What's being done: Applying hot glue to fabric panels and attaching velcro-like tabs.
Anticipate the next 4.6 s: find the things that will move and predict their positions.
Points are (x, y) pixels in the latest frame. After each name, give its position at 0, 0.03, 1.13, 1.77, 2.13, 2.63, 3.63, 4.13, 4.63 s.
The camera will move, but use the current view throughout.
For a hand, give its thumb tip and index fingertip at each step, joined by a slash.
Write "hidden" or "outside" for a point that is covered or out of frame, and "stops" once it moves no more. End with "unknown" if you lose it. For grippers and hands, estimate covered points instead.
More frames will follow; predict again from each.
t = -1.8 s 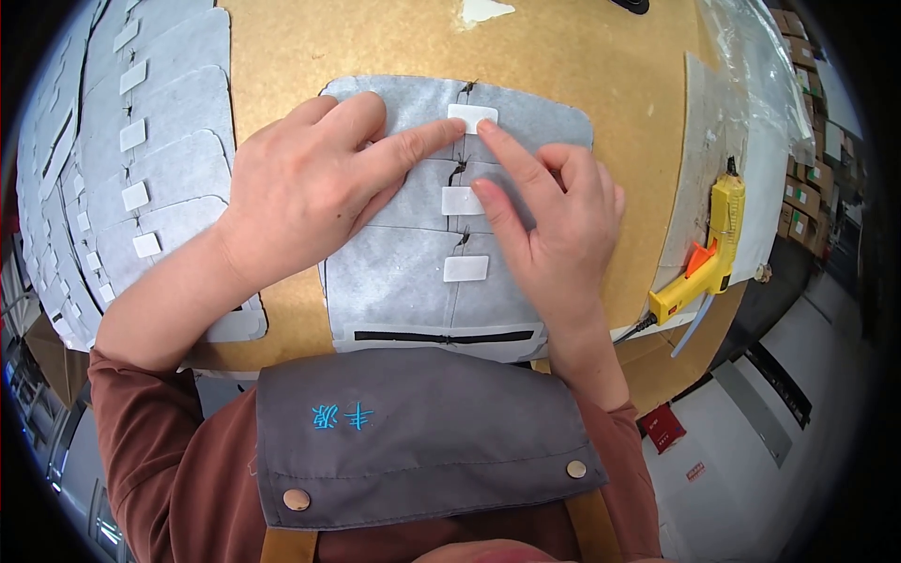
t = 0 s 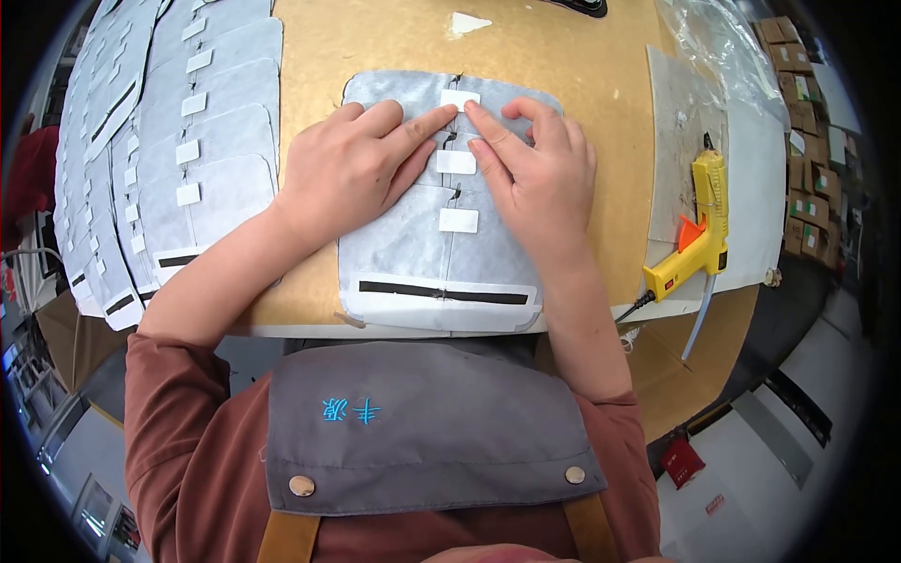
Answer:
left hand: (421, 144)/(455, 111) (421, 144)/(455, 110) (413, 141)/(453, 102) (417, 137)/(449, 82) (365, 161)/(379, 103) (354, 288)/(368, 266) (367, 294)/(370, 274) (366, 289)/(368, 273) (361, 284)/(369, 268)
right hand: (475, 149)/(472, 115) (476, 149)/(473, 115) (482, 144)/(481, 93) (515, 134)/(520, 115) (536, 133)/(549, 143) (409, 124)/(434, 60) (400, 20)/outside (529, 71)/(562, 51) (542, 145)/(549, 129)

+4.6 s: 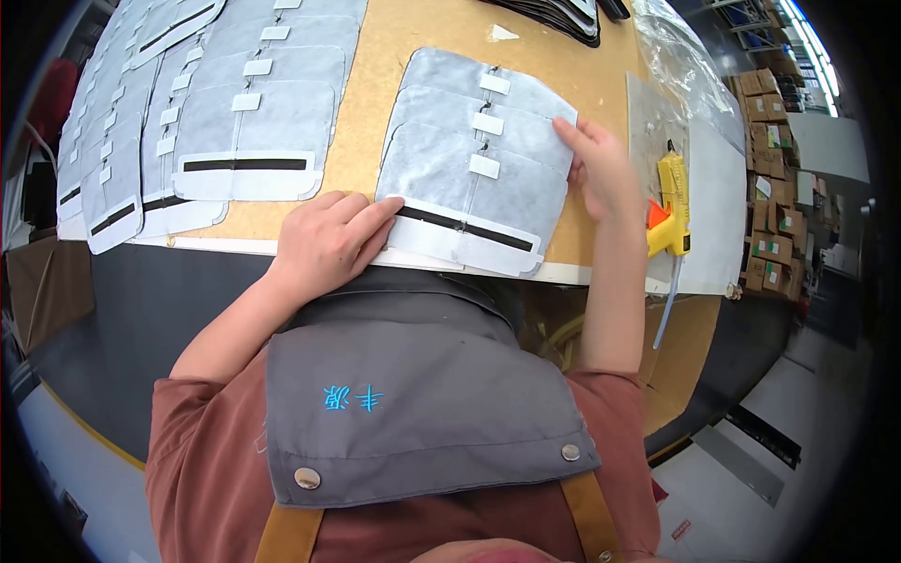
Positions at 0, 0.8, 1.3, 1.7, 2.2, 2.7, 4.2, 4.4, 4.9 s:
stack of grey fabric panels with three white tabs: (476, 155) (476, 157) (405, 361) (453, 174) (440, 172) stops
left hand: (384, 219)/(398, 201) (371, 207)/(390, 172) (352, 208)/(365, 180) (315, 159)/(343, 181) (357, 170)/(344, 143) (403, 157)/(408, 140) (405, 156)/(410, 143) (408, 155)/(407, 126) (396, 163)/(367, 145)
right hand: (547, 126)/(549, 123) (539, 170)/(545, 159) (552, 366)/(520, 338) (545, 172)/(533, 143) (517, 180)/(535, 159) (461, 139)/(462, 136) (444, 228)/(442, 227) (478, 268)/(470, 247) (510, 199)/(522, 186)

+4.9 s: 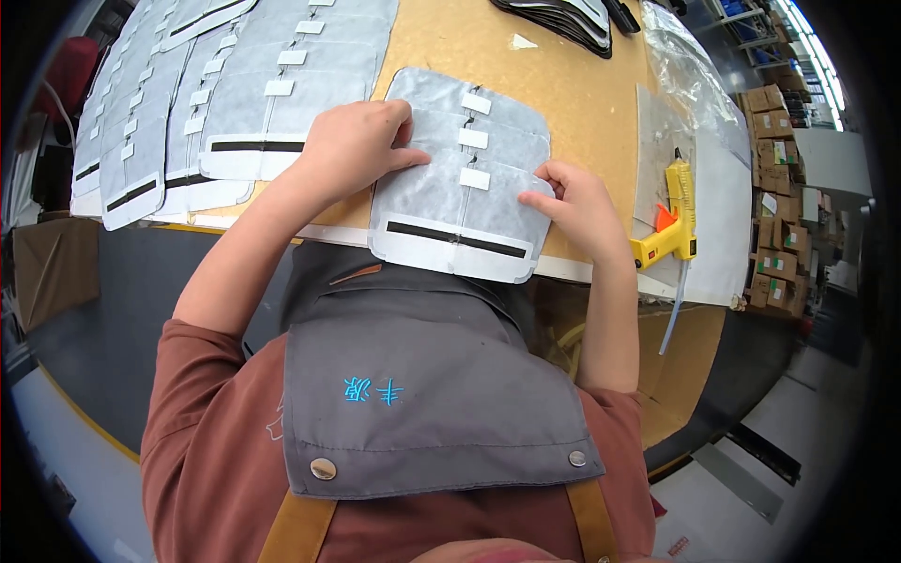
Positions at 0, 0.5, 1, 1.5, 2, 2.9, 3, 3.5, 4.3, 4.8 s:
stack of grey fabric panels with three white tabs: (463, 169) (456, 165) (457, 169) (458, 171) (459, 172) (446, 171) (452, 175) (449, 169) (195, 53) (197, 48)
left hand: (419, 156)/(393, 138) (395, 157)/(380, 135) (417, 88)/(403, 66) (402, 137)/(380, 109) (409, 149)/(369, 159) (407, 103)/(395, 72) (417, 103)/(399, 82) (404, 148)/(365, 149) (169, 51)/(150, 73) (174, 51)/(162, 65)
right hand: (526, 197)/(537, 186) (515, 186)/(525, 172) (530, 137)/(545, 124) (530, 151)/(542, 156) (527, 152)/(541, 159) (519, 134)/(544, 124) (524, 139)/(547, 135) (530, 189)/(538, 141) (265, 31)/(259, 10) (256, 18)/(251, 11)

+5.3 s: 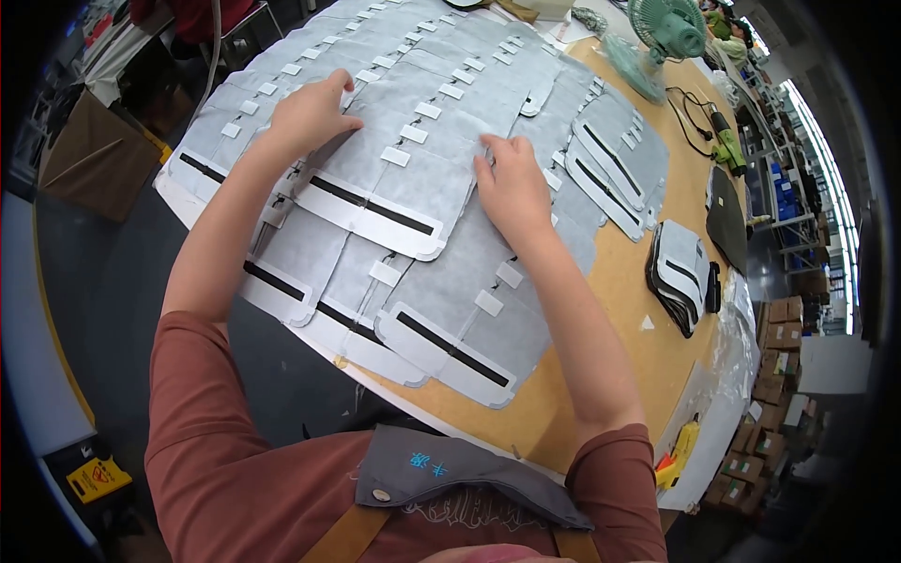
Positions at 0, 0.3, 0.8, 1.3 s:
left hand: (360, 113)/(346, 94) (383, 138)/(391, 114) (378, 150)/(396, 118) (353, 263)/(370, 244)
right hand: (475, 170)/(478, 147) (453, 165)/(475, 129) (450, 307)/(453, 304) (580, 353)/(598, 327)

